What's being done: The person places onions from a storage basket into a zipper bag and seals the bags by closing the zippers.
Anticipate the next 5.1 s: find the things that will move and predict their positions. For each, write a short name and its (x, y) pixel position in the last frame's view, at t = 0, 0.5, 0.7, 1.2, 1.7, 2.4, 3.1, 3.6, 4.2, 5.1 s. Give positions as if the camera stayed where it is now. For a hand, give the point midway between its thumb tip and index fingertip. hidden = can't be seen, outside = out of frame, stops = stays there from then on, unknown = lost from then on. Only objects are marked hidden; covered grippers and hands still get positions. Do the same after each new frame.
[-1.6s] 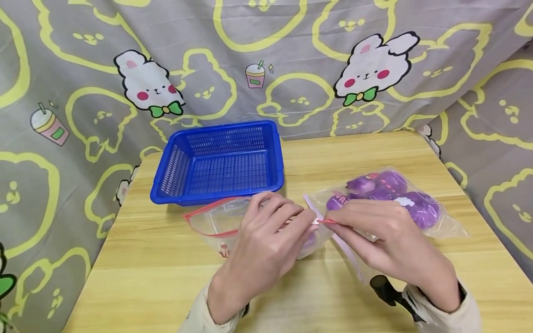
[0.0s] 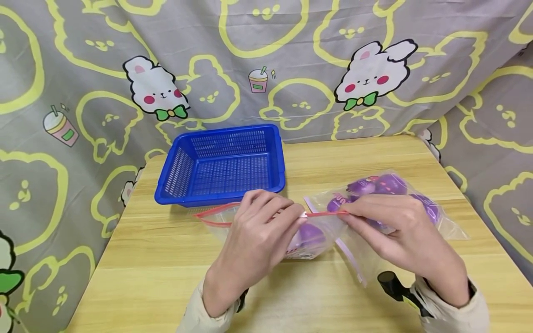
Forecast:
clear red-zipper bag with onions: (279, 233) (286, 233) (287, 232) (289, 231) (291, 231) (292, 229) (293, 227) (295, 225) (296, 223) (298, 218)
left hand: (307, 218) (303, 216) (301, 214) (298, 213) (293, 210) (287, 205) (280, 199) (276, 196) (270, 190) (260, 186)
right hand: (344, 220) (349, 216) (352, 214) (355, 211) (358, 208) (362, 200) (366, 194) (368, 189) (371, 184) (374, 177)

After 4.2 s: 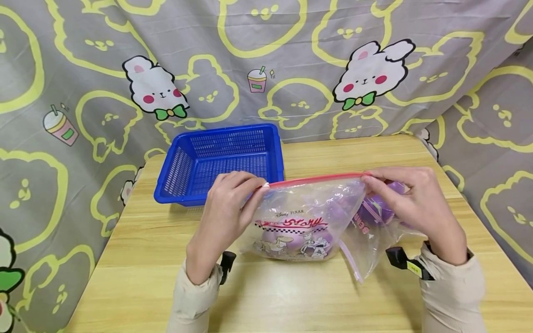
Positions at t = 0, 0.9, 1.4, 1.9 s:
clear red-zipper bag with onions: (294, 221) (296, 216) (302, 213) (302, 211)
left hand: (268, 189) (259, 185) (244, 183) (240, 183)
right hand: (368, 183) (371, 176) (379, 172) (375, 171)

